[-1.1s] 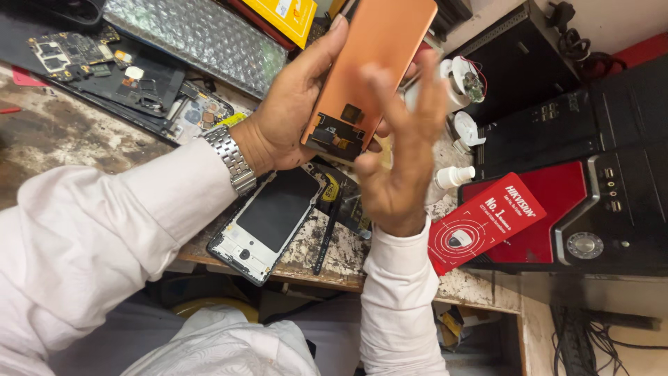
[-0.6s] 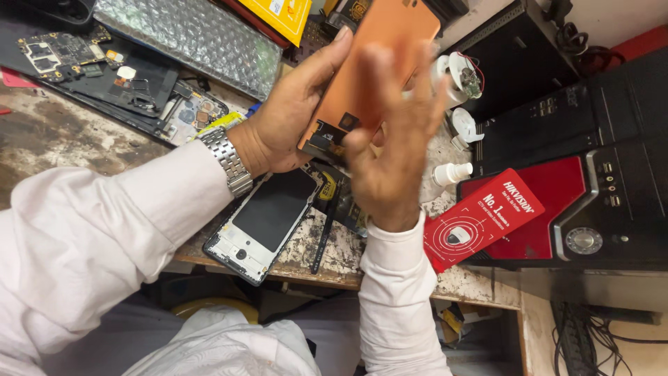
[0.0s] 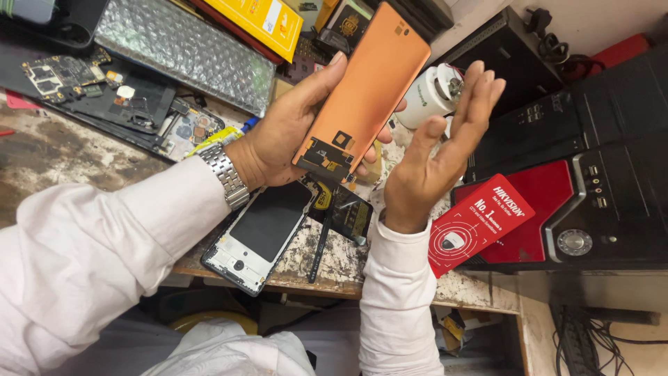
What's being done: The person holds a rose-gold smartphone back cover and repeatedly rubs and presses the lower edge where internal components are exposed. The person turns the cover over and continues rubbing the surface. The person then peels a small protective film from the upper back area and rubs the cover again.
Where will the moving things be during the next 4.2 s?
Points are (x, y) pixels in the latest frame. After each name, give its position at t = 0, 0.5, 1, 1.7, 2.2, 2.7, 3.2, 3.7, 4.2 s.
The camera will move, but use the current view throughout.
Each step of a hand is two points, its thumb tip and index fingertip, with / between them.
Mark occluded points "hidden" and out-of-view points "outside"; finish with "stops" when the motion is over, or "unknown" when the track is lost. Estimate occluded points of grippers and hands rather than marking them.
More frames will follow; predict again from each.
rose-gold phone panel with flex cable: (362, 94) (368, 102) (370, 102) (367, 112) (367, 110) (364, 106) (371, 114) (368, 119) (373, 132)
left hand: (330, 59)/(390, 83) (343, 61)/(406, 104) (342, 57)/(411, 96) (341, 66)/(408, 111) (340, 65)/(408, 106) (334, 66)/(399, 100) (347, 76)/(398, 119) (351, 84)/(393, 103) (361, 98)/(393, 139)
right hand: (432, 116)/(480, 73) (441, 117)/(468, 83) (455, 131)/(472, 91) (455, 135)/(475, 123) (463, 141)/(474, 125) (467, 147)/(472, 123) (404, 164)/(444, 106) (356, 164)/(389, 93) (407, 149)/(454, 90)

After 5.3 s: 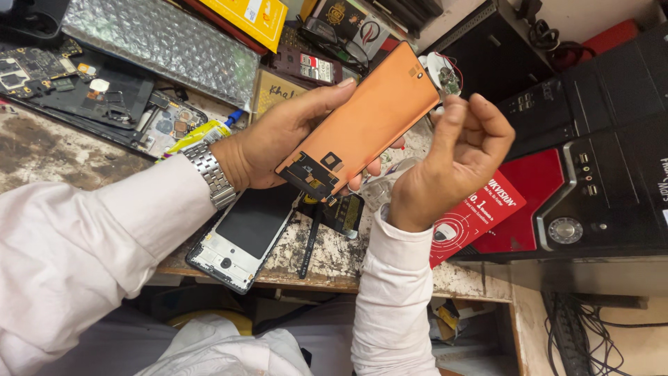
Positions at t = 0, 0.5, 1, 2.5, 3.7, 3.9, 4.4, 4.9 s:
rose-gold phone panel with flex cable: (361, 121) (358, 119) (360, 127) (360, 127) (354, 115) (347, 93) (332, 66) (316, 52)
left hand: (343, 79)/(394, 127) (342, 79)/(394, 128) (347, 90)/(387, 135) (349, 94)/(388, 138) (333, 74)/(389, 111) (315, 43)/(386, 73) (287, 16)/(366, 33) (269, 11)/(347, 29)
right hand: (460, 111)/(476, 102) (466, 114)/(471, 93) (444, 109)/(464, 93) (458, 105)/(474, 95) (477, 118)/(453, 111) (465, 117)/(449, 108) (422, 117)/(412, 108) (358, 151)/(372, 131)

